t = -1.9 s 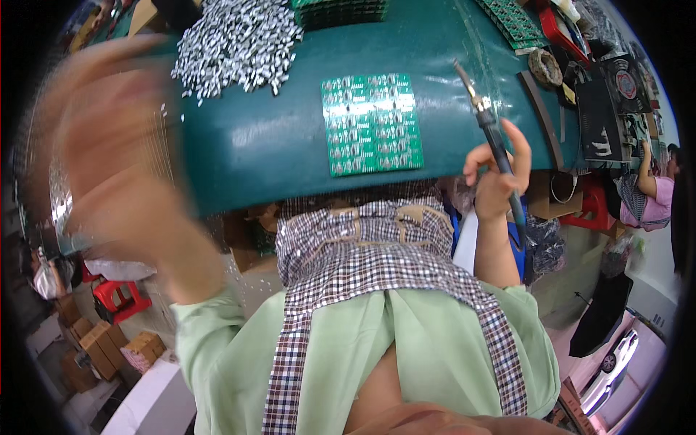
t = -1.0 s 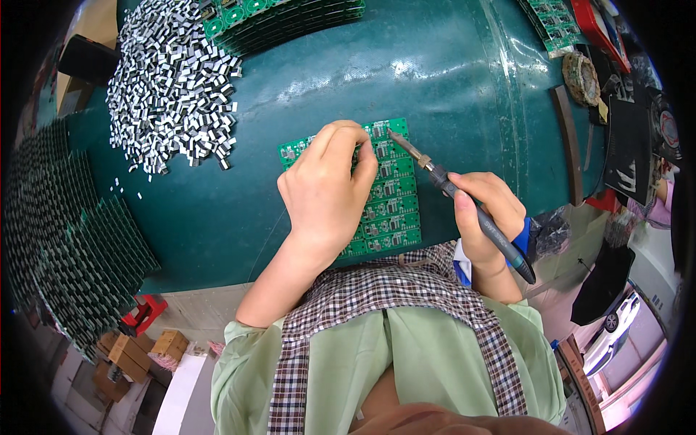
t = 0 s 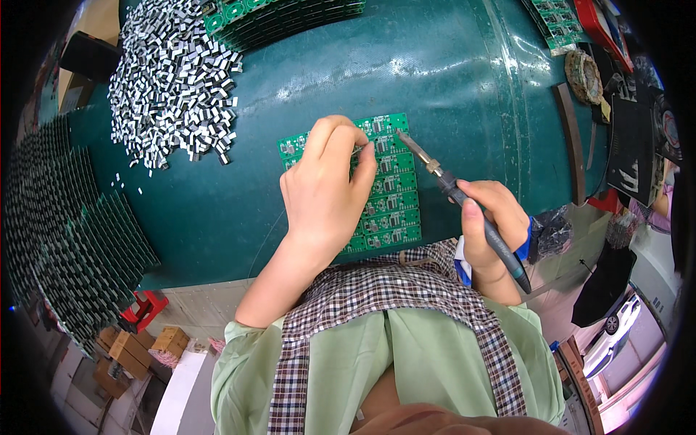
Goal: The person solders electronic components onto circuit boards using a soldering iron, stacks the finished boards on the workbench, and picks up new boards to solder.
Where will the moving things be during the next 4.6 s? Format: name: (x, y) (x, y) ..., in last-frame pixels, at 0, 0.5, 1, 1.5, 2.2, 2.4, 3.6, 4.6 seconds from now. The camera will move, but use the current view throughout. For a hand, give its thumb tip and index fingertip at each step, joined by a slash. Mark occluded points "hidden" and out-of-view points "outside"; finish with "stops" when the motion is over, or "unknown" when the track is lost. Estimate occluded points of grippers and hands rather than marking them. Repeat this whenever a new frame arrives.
soldering iron: (457, 195) (448, 202) (447, 210) (454, 221) (447, 229) (458, 237) (458, 229) (454, 251)
green circuit board panel: (372, 187) (372, 187) (379, 185) (379, 182) (380, 179) (350, 172) stops
thin solder wire: (272, 226) (283, 234) (284, 234) (289, 242) (293, 245) (294, 258) (295, 262) (300, 263)
left hand: (364, 152)/(362, 143) (370, 158)/(367, 153) (373, 157)/(370, 153) (368, 174)/(369, 168) (373, 180)/(372, 173) (371, 192)/(371, 185) (372, 202)/(373, 198) (376, 211)/(377, 204)
right hand: (457, 201)/(461, 185) (453, 206)/(453, 191) (448, 215)/(451, 198) (459, 223)/(461, 210) (453, 233)/(455, 219) (463, 240)/(464, 226) (461, 232)/(464, 218) (459, 252)/(460, 239)

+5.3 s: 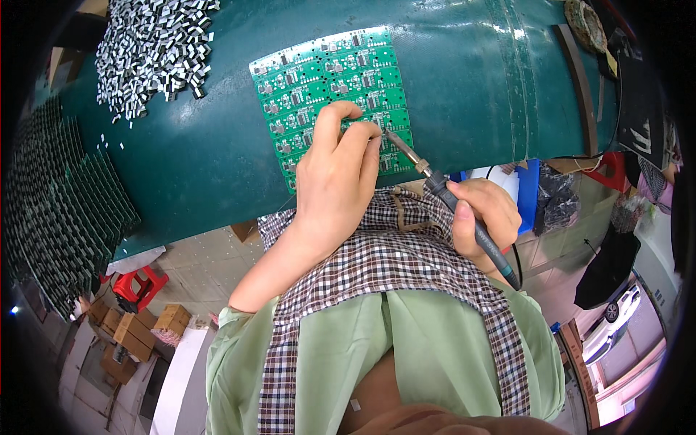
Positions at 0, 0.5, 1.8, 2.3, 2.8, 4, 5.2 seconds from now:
soldering iron: (448, 197) (454, 206) (457, 218) (450, 220) (473, 219) (369, 100) (379, 139)
thin solder wire: (285, 202) hidden hidden hidden hidden (224, 183) (237, 197)
left hand: (371, 143)/(370, 134) (368, 158)/(368, 149) (369, 174)/(370, 169) (372, 168)/(373, 163) (308, 166)/(306, 162) (282, 80)/(277, 79) (300, 98)/(294, 93)
right hand: (456, 201)/(456, 185) (461, 207)/(460, 193) (464, 219)/(465, 204) (454, 220)/(455, 206) (470, 228)/(481, 210) (381, 109)/(376, 88) (389, 146)/(384, 125)

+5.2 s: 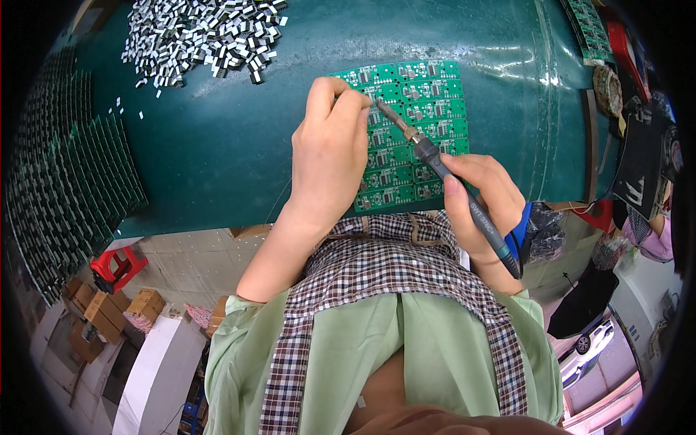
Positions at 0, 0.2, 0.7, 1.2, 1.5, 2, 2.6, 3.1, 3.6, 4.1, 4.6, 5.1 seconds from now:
soldering iron: (440, 169) (456, 178) (446, 184) (456, 199) (450, 200) (446, 210) (449, 218) (454, 227) (452, 230) (446, 240) (452, 247) (446, 249)
thin solder wire: (280, 196) (277, 198) (287, 204) (288, 212) (291, 213) hidden hidden hidden hidden hidden hidden hidden
left hand: (364, 110)/(361, 103) (358, 122)/(355, 115) (362, 129)/(364, 121) (362, 145)/(362, 138) (363, 146)/(364, 138) (371, 151)/(372, 147) (367, 165)/(369, 159) (371, 170)/(369, 169) (370, 178)/(372, 172) (374, 184)/(372, 183) (371, 197)/(374, 193) (378, 195)/(379, 191)
right hand: (446, 176)/(449, 157) (458, 184)/(462, 165) (450, 191)/(452, 172) (460, 205)/(464, 189) (454, 205)/(457, 190) (450, 216)/(453, 201) (456, 221)/(456, 208) (459, 231)/(462, 217) (458, 235)/(459, 222) (452, 245)/(454, 231) (458, 251)/(460, 239) (452, 253)/(452, 241)

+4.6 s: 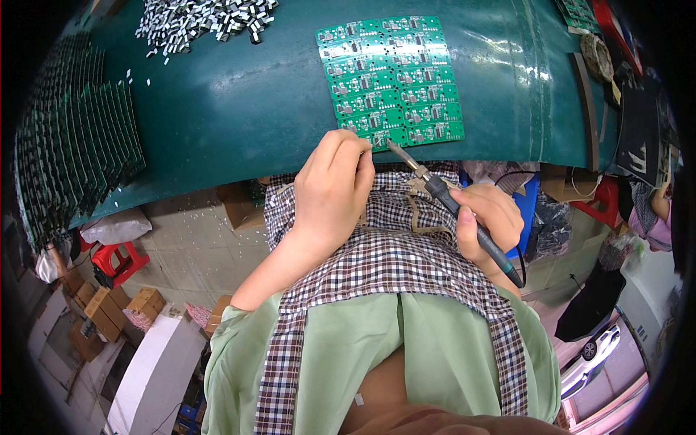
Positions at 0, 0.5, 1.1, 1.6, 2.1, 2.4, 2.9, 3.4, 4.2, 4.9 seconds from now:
soldering iron: (450, 203) (444, 206) (498, 136) (556, 91) outside outside outside hidden (485, 99) (491, 97)
green circuit board panel: (391, 83) (391, 83) (391, 83) (125, 151) hidden hidden hidden hidden hidden hidden
green circuit board panel: hidden hidden hidden outside outside outside outside outside (398, 132) (410, 129)
thin solder wire: hidden hidden hidden (215, 379) (55, 234) (117, 254) (192, 270) hidden hidden hidden
left hand: (363, 155)/(365, 147) (370, 153)/(370, 147) (346, 142)/(332, 122) (58, 268)/(53, 227) unknown
right hand: (457, 207)/(458, 194) (451, 211)/(450, 196) (471, 135)/(492, 106) (521, 95)/(519, 71) outside outside outside unknown

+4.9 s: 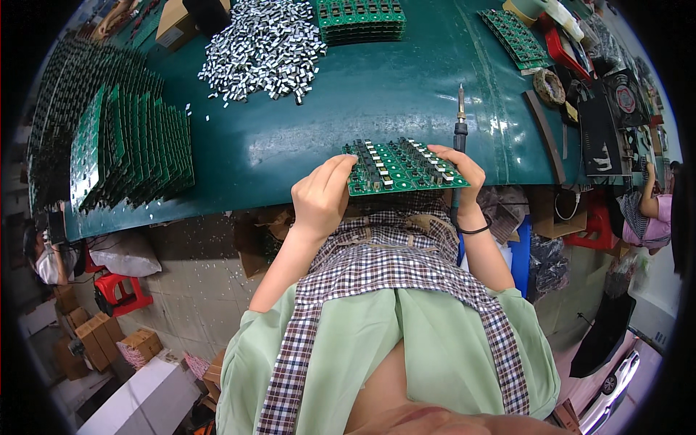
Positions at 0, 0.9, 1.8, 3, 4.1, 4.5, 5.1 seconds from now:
soldering iron: (460, 139) (466, 160) (402, 106) (407, 119) (436, 142) (393, 139) (500, 132)
green circuit board panel: (402, 166) (389, 174) (385, 165) (389, 157) (382, 142) (383, 146) (368, 147)
left hand: (340, 175)/(351, 156) (333, 166)/(346, 158) (343, 148)/(359, 147) (341, 141)/(360, 138) (328, 128)/(347, 123) (337, 131)/(356, 129) (314, 136)/(330, 128)
right hand: (435, 161)/(439, 153) (435, 166)/(440, 165) (386, 142)/(388, 128) (392, 153)/(391, 137) (406, 175)/(410, 164) (383, 175)/(377, 160) (455, 143)/(467, 133)

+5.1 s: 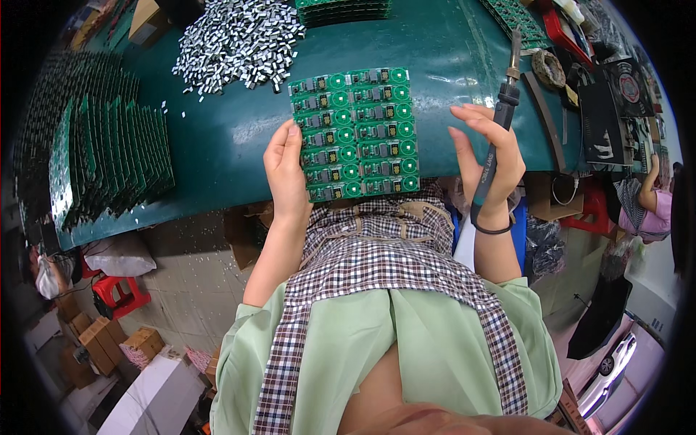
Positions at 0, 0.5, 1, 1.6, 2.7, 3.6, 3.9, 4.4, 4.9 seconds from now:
soldering iron: (501, 120) (472, 128) (452, 141) (459, 146) (439, 144) (486, 136) (469, 93) (450, 106) (448, 148)
green circuit board panel: (355, 134) (355, 141) (356, 137) (366, 146) (356, 134) (381, 151) (386, 118) stops
left hand: (294, 125)/(312, 116) (294, 133)/(310, 122) (295, 127)/(313, 118) (303, 134)/(302, 127) (294, 129)/(298, 121) (311, 130)/(319, 127) (320, 125)/(333, 132) (298, 125)/(323, 122) (391, 176)/(397, 147)
right hand: (450, 130)/(465, 121) (433, 140)/(445, 127) (420, 159)/(426, 145) (422, 161)/(431, 149) (407, 180)/(414, 164) (440, 152)/(457, 146) (436, 96)/(449, 86) (408, 126)/(421, 112) (400, 183)/(433, 164)

